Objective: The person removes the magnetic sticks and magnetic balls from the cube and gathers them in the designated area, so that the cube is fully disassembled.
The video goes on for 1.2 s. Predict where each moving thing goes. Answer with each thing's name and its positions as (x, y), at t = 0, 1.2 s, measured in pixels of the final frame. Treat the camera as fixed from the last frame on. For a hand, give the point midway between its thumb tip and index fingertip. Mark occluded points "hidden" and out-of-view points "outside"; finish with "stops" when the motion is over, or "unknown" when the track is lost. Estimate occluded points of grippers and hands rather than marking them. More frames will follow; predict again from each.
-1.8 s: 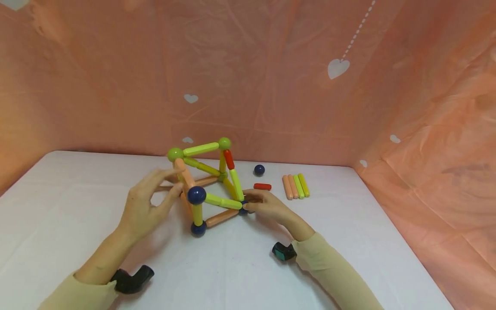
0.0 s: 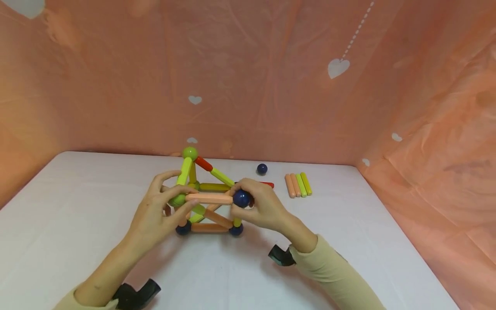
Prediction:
dark blue magnetic ball: (242, 199) (271, 169)
right hand: (229, 203) (264, 166)

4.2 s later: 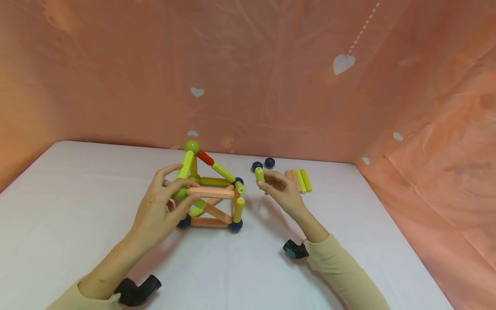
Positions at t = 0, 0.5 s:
short lime green magnetic stick: (260, 176) (266, 185)
right hand: (256, 181) (264, 189)

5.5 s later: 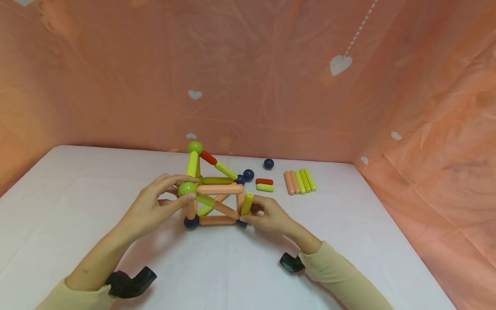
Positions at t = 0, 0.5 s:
long yellow magnetic stick: (247, 205) (256, 196)

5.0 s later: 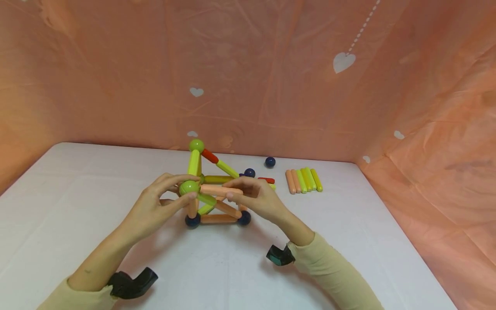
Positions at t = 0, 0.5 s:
long peach magnetic stick: (222, 190) (245, 193)
right hand: (221, 193) (244, 195)

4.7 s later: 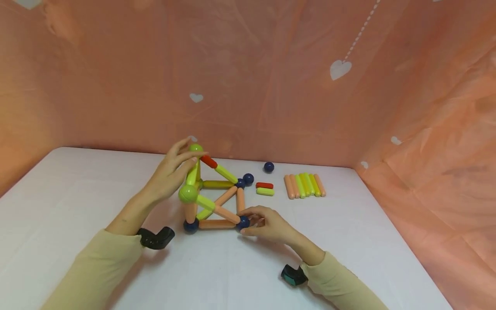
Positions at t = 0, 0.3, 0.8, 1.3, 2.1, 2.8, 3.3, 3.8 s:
magnetic stick-and-ball cube frame: (212, 192) (212, 193) (207, 198) (212, 204) stops
green magnetic ball: (188, 194) (190, 196) (214, 204) (242, 202) (251, 198) (252, 198) (253, 196) (262, 183)
short lime green magnetic stick: (205, 203) (207, 204) (227, 203) hidden hidden hidden hidden (243, 193)
long peach magnetic stick: (227, 214) (228, 213) (238, 202) hidden hidden hidden hidden hidden
left hand: (199, 157) (196, 162) (188, 181) (194, 194) (202, 196) (204, 196) (194, 195) (195, 195)
right hand: (238, 223) (238, 220) (240, 202) (236, 189) (236, 199) (239, 202) (239, 200) (246, 182)

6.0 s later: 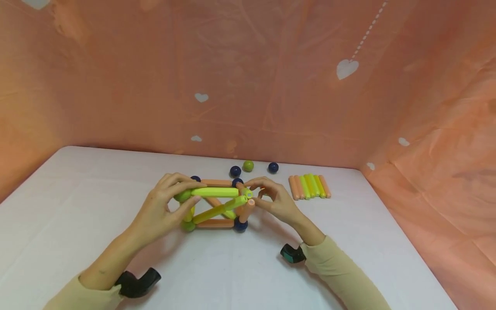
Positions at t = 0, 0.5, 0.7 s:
short lime green magnetic stick: (247, 193) (246, 185) (254, 179)
right hand: (245, 193) (242, 189) (249, 184)

